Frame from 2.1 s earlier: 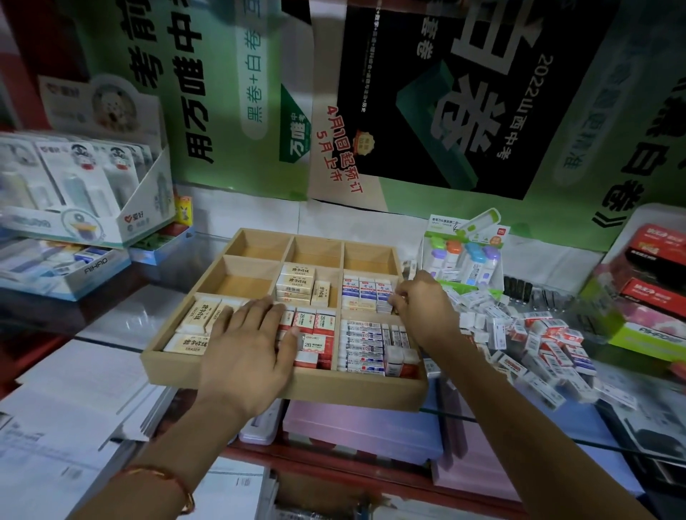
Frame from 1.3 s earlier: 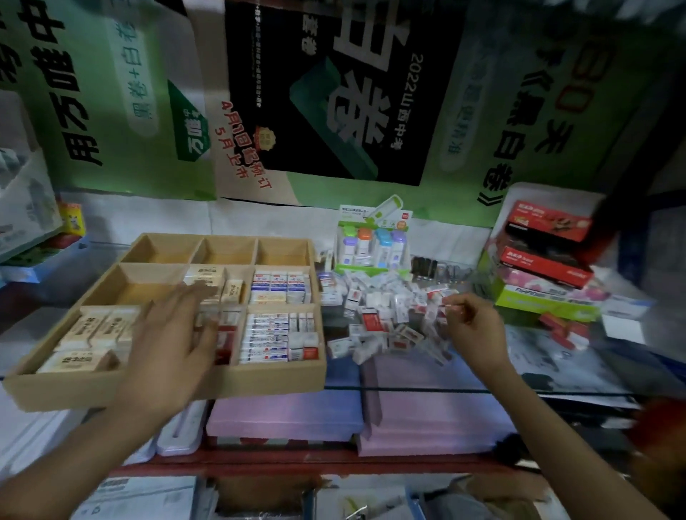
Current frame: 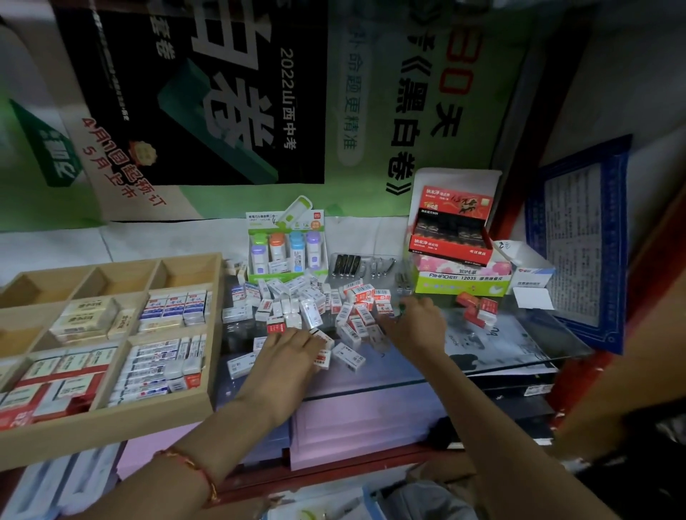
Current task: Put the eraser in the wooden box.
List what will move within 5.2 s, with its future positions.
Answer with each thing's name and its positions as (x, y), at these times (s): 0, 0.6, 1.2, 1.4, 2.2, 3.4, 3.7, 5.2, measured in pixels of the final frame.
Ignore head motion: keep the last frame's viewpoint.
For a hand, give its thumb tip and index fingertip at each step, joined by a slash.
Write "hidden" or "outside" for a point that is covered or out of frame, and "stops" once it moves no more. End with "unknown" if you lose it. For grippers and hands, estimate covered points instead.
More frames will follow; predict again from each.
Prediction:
blue and white eraser: hidden (331, 283) (168, 300) (113, 304) outside outside stops
beige eraser: outside outside outside outside outside outside hidden (58, 302)
left hand: (318, 359)/(330, 330) (193, 361)/(212, 346) outside/(16, 332) outside outside outside outside outside
right hand: (380, 311)/(401, 306) (338, 299)/(349, 321) (182, 305)/(179, 298) (121, 314)/(119, 295) (8, 320)/(14, 310) outside outside (68, 306)/(69, 300)

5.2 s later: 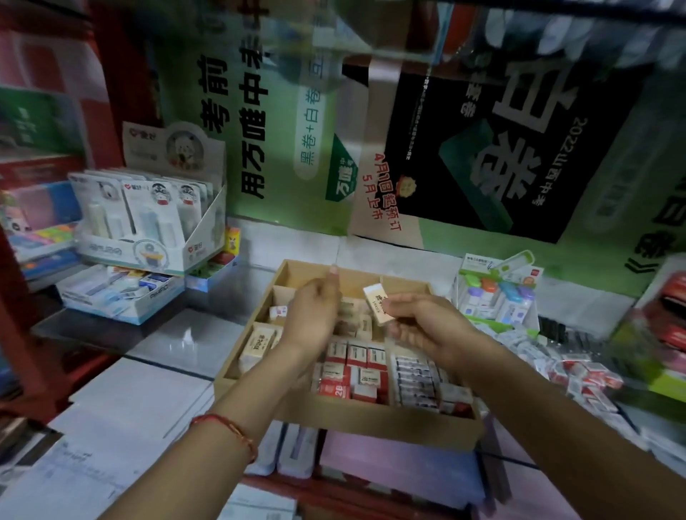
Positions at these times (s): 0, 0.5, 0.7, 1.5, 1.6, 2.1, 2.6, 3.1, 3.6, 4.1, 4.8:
beige eraser: (378, 303) (370, 311) (367, 313) (367, 307) (365, 309) (365, 313) (386, 303) (395, 304) (367, 315) stops
left hand: (339, 266)/(352, 290) (271, 301)/(277, 291) (273, 308)/(282, 298) (291, 323)/(305, 308) (293, 323)/(307, 309) (297, 329)/(312, 319) (346, 315)/(357, 293) (392, 323)/(381, 312) (339, 309)/(344, 298) (384, 343)/(388, 348) (415, 365)/(396, 367)
right hand: (381, 309)/(380, 303) (370, 305)/(371, 315) (363, 306)/(374, 317) (369, 300)/(373, 303) (367, 304)/(370, 308) (374, 305)/(370, 306) (391, 288)/(393, 294) (401, 293)/(403, 294) (365, 319)/(371, 317) (378, 309)/(389, 275) (508, 356)/(513, 356)

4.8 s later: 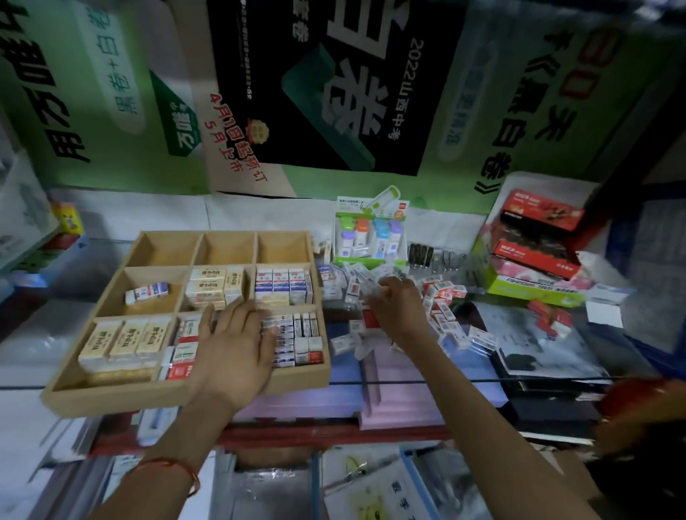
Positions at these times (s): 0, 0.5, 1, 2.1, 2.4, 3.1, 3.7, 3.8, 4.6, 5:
blue and white sleeved erasers: hidden hidden hidden (180, 247) (143, 281) (148, 286) (142, 291) (147, 294) (139, 281) (143, 279)
left hand: (269, 328)/(261, 328) (282, 329)/(273, 313) (251, 306)/(259, 299) (130, 288)/(132, 282) (126, 293)/(127, 278) (130, 297)/(134, 279) (131, 299)/(140, 290) (130, 299)/(140, 290) (129, 297)/(134, 283) (117, 279)/(126, 275)
right hand: (369, 294)/(377, 290) (369, 288)/(379, 283) (326, 270)/(333, 260) (171, 241)/(167, 227) (131, 284)/(130, 275) (156, 278)/(144, 260) (156, 305)/(153, 306) (162, 297)/(159, 295) (146, 282)/(148, 262) (165, 252)/(170, 238)

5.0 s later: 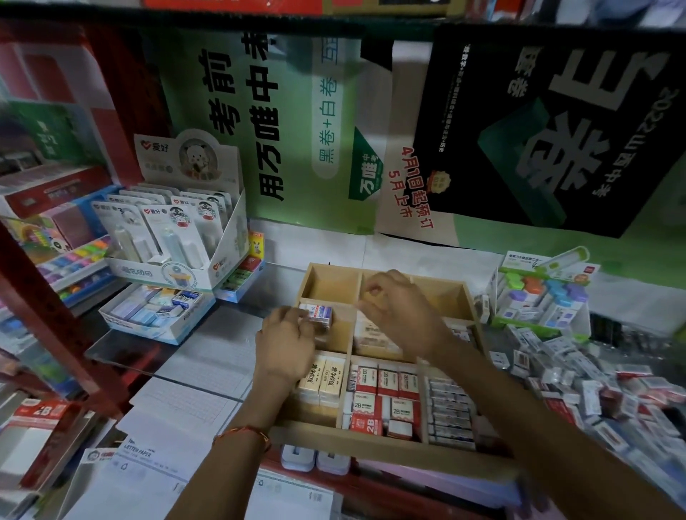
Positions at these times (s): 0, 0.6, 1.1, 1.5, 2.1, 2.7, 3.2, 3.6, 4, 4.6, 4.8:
white wrapped eraser: hidden hidden hidden hidden (517, 341) (351, 397) (294, 403) stops
left hand: (303, 313)/(305, 308) (491, 408)/(488, 389) (492, 407)/(476, 385) (485, 406)/(475, 379) (468, 364)/(456, 341) (339, 386)/(349, 372) (250, 405)/(272, 397) (259, 414)/(276, 394) (264, 423)/(271, 389) (277, 430)/(280, 392) (269, 469)/(274, 404)
right hand: (356, 299)/(357, 284) (640, 432)/(634, 443) (595, 388)/(608, 370) (592, 367)/(599, 361) (520, 354)/(519, 336) (351, 398)/(338, 376) (290, 407)/(295, 393) (314, 389)/(307, 382) (314, 402)/(306, 403) (307, 414)/(294, 409) (309, 414)/(295, 391)

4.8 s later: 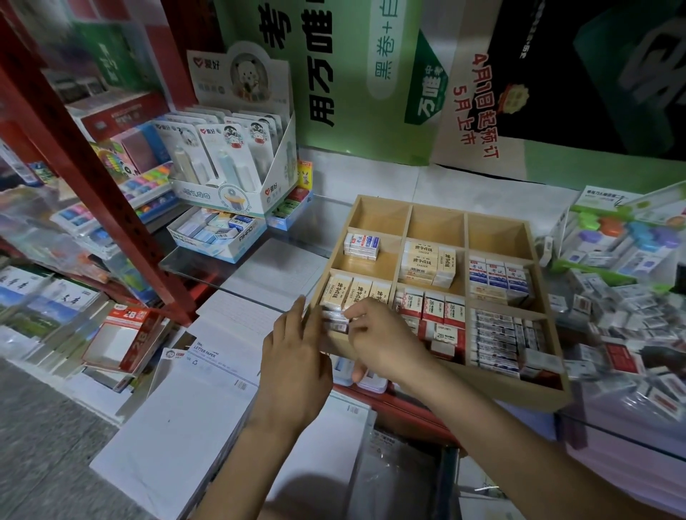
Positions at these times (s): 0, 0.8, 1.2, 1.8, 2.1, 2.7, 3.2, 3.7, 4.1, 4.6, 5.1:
white wrapped eraser: hidden hidden hidden hidden (381, 344) (352, 322) (331, 315) stops
white wrapped eraser: hidden hidden hidden hidden hidden hidden hidden hidden hidden (576, 360) (363, 312)
left hand: (316, 372)/(321, 319) (312, 343)/(327, 306) (493, 350)/(492, 327) (380, 348)/(389, 320) (375, 323)/(388, 329) (280, 337)/(295, 327) (290, 338)/(306, 328) (338, 348)/(359, 334) (478, 371)/(522, 369) (472, 354)/(499, 348) (364, 337)/(356, 311)
right hand: (354, 328)/(342, 308) (496, 331)/(474, 333) outside (596, 311)/(600, 311) (371, 361)/(365, 332) (354, 317)/(340, 306) (347, 324)/(340, 312) (514, 313)/(496, 309) (646, 391)/(627, 376) (572, 355)/(559, 358) (364, 309)/(364, 300)

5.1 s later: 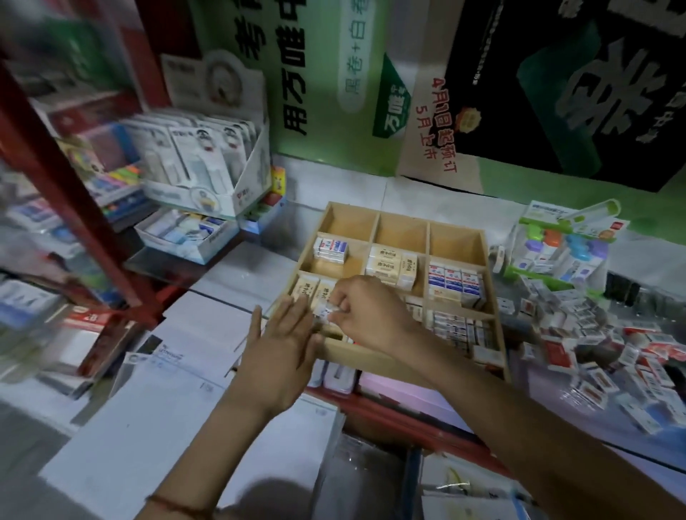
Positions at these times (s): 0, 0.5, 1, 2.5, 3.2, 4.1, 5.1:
white wrapped eraser: (326, 311) (315, 313) (324, 320) (334, 324) (334, 324) hidden hidden
white wrapped eraser: hidden hidden hidden hidden (366, 347) (320, 322) hidden
left hand: (324, 333)/(321, 311) (321, 336)/(316, 309) (324, 346)/(317, 316) (413, 365)/(446, 341) (362, 351)/(374, 336) (316, 335)/(313, 317) (315, 360)/(307, 339)
right hand: (327, 308)/(328, 299) (326, 306)/(319, 293) (329, 313)/(329, 295) (523, 332)/(511, 319) (365, 355)/(354, 339) (323, 320)/(325, 306) (307, 319)/(303, 305)

